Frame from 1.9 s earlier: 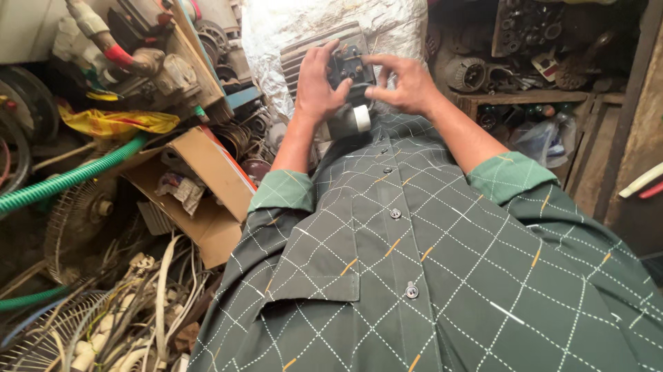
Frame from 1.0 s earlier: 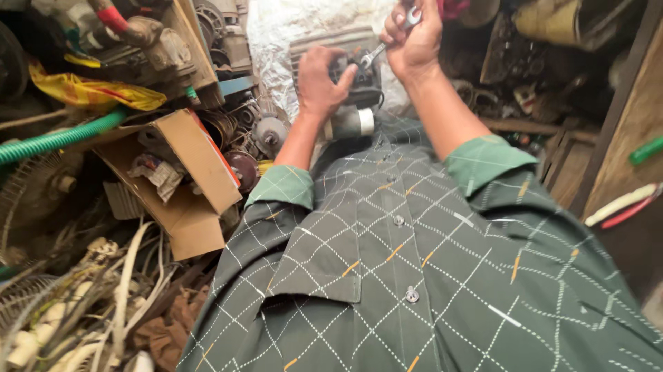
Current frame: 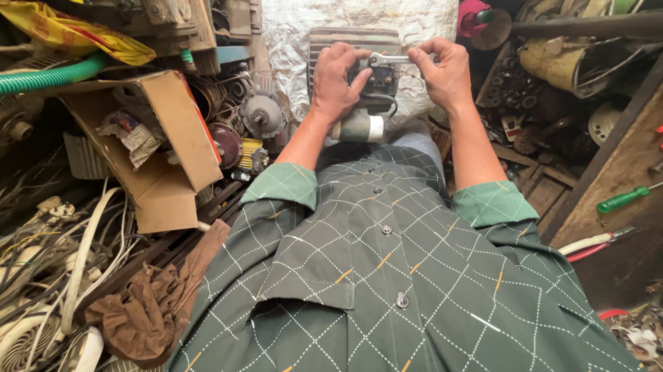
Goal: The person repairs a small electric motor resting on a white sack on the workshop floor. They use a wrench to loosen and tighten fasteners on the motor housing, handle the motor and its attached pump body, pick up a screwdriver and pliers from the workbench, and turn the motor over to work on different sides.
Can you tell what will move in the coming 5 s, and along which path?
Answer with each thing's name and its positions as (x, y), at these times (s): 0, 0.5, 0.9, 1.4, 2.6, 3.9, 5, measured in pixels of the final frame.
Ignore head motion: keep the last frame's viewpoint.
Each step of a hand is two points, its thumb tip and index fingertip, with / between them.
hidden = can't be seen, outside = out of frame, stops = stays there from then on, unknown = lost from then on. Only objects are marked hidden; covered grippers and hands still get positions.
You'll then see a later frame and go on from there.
silver open-ended wrench: (402, 59) (398, 55) (378, 63) (352, 74) (434, 67) (380, 43) hidden
left hand: (368, 72)/(367, 55) (368, 70)/(366, 56) (371, 74)/(360, 58) (371, 73)/(373, 52) (379, 57)/(362, 53) (347, 82)/(356, 40) (357, 76)/(360, 43)
right hand: (411, 53)/(415, 58) (407, 51)/(416, 50) (334, 52)/(332, 32) (365, 76)/(368, 60) (432, 64)/(432, 65) (379, 65)/(382, 49) (416, 41)/(425, 41)

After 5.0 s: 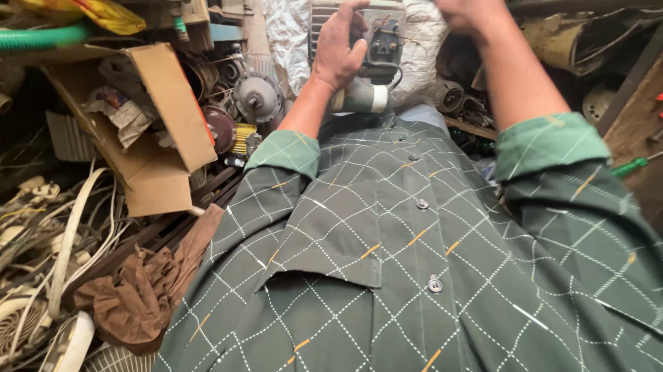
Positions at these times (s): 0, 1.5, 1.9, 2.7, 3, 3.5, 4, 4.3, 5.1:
silver open-ended wrench: hidden hidden hidden (387, 11) (385, 35) (413, 47) (491, 122) (550, 222) (638, 299)
scrap of copper wire: hidden hidden hidden hidden hidden (394, 36) (475, 103) (541, 168) (653, 279)
left hand: (360, 40)/(364, 3) (385, 16)/(378, 7) (388, 18)/(378, 1) (377, 41)/(367, 10) (379, 43)/(372, 5) (376, 48)/outside (385, 41)/(379, 22) (375, 63)/(369, 16) (376, 57)/(362, 31)
right hand: (419, 7)/(428, 7) (654, 275)/(650, 283) (616, 221)/(622, 224) (395, 21)/(399, 6) (394, 35)/(399, 26) (397, 48)/(408, 43) (477, 109)/(485, 107) (542, 207)/(543, 212) (646, 283)/(646, 293)

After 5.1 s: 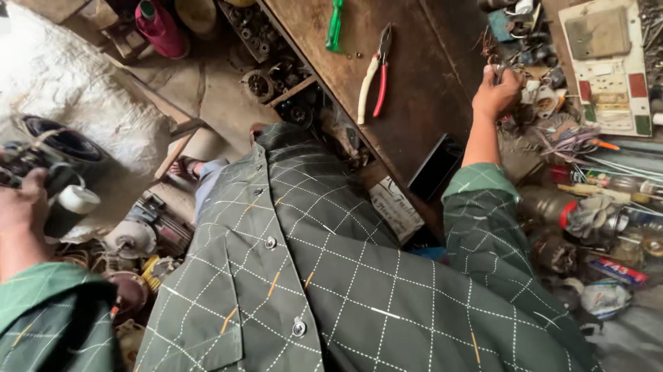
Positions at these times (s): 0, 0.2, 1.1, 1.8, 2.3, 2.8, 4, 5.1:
silver open-ended wrench: (497, 72) (494, 65) (92, 48) (2, 85) (6, 90) (37, 103) outside hidden
left hand: (43, 153)/(16, 147) (24, 146)/(37, 156) (34, 153)/outside (18, 155)/outside (11, 148)/outside (27, 154)/(10, 148) (45, 157)/(17, 142) (65, 156)/outside
right hand: (487, 55)/(497, 62) (478, 53)/(492, 56) (87, 35)/(86, 26) outside/(6, 75) (4, 72)/(14, 81) (39, 86)/(45, 94) outside/(1, 87) (65, 136)/(43, 111)

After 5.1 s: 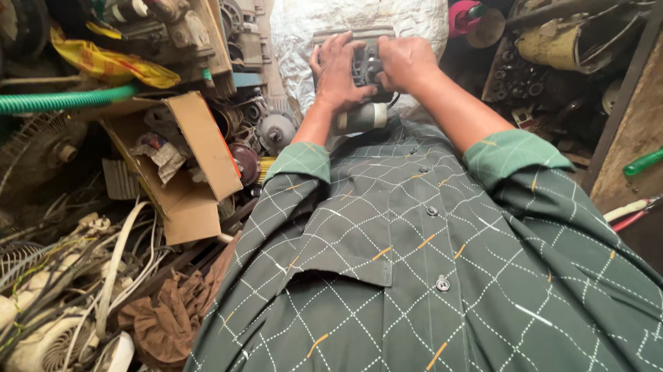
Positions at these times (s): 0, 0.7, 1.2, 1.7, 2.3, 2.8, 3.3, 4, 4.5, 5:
silver open-ended wrench: hidden (382, 60) (389, 59) (426, 56) hidden hidden hidden (649, 186) outside outside
pliers with red and white handles: (621, 219) (621, 219) (621, 219) (621, 219) (621, 219) (621, 219) (621, 219) (621, 219) (623, 221) (659, 208)
left hand: (374, 91)/(361, 41) (369, 76)/(367, 67) (372, 94)/(370, 79) (396, 66)/(393, 54) (401, 52)/(394, 46) (400, 55)/(392, 51) (401, 58)/(392, 51) (354, 59)/(370, 59) (369, 70)/(368, 67) (392, 63)/(389, 60)
right hand: (381, 77)/(390, 53) (384, 71)/(389, 53) (387, 79)/(385, 64) (407, 59)/(408, 60) (408, 63)/(418, 60) (405, 64)/(400, 73) (402, 82)/(407, 75) (642, 184)/outside outside (650, 214)/(647, 198)

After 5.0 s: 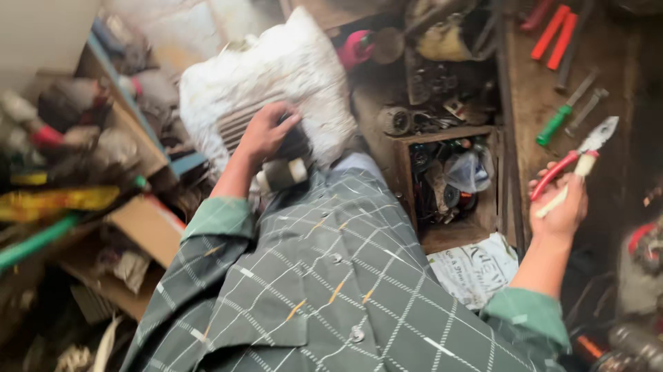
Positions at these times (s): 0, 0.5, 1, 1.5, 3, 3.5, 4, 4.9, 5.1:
pliers with red and white handles: (575, 165) (359, 151) (349, 143) (356, 129) (345, 142) (347, 152) (349, 149) (351, 152) (350, 141)
left hand: (297, 119)/(295, 115) (307, 97)/(302, 99) (308, 95)/(301, 99) (307, 99)/(300, 105) (313, 107)/(305, 103) (311, 111)/(305, 105) stops
right hand: (572, 172)/(566, 156) (374, 166)/(352, 160) (362, 162)/(346, 153) (371, 148)/(367, 131) (370, 159)/(363, 145) (380, 170)/(352, 161) (374, 170)/(359, 164) (380, 169)/(362, 164) (374, 168)/(368, 161)

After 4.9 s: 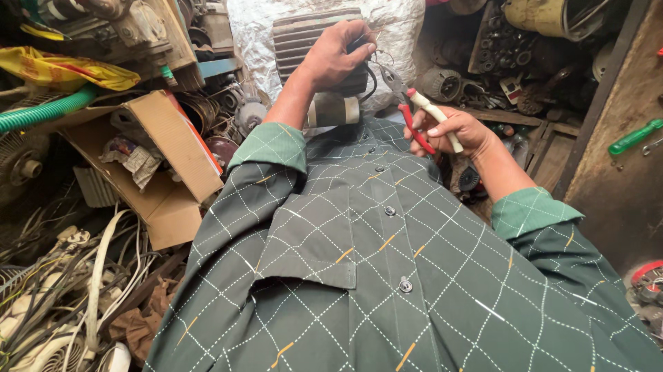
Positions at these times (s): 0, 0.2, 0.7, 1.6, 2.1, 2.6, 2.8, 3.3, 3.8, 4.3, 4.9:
pliers with red and white handles: (412, 105) (412, 93) (410, 111) (436, 89) (523, 113) (603, 215) (602, 217) (598, 221) stops
left hand: (372, 49)/(367, 45) (373, 43)/(367, 40) (369, 48)/(364, 44) (377, 43)/(374, 31) (368, 57)/(373, 38) (362, 66)/(363, 53) (360, 67)/(364, 52) (359, 51)/(356, 45) (363, 59)/(357, 49) (367, 40)/(357, 35) (345, 39)/(341, 38)
right hand: (430, 133)/(412, 123) (421, 131)/(416, 121) (441, 137)/(405, 101) (442, 91)/(438, 83) (474, 125)/(508, 114) (580, 189)/(603, 200) (583, 171)/(593, 177) (381, 63)/(370, 74) (373, 64)/(371, 72) (375, 61)/(381, 60) (351, 54)/(348, 48)

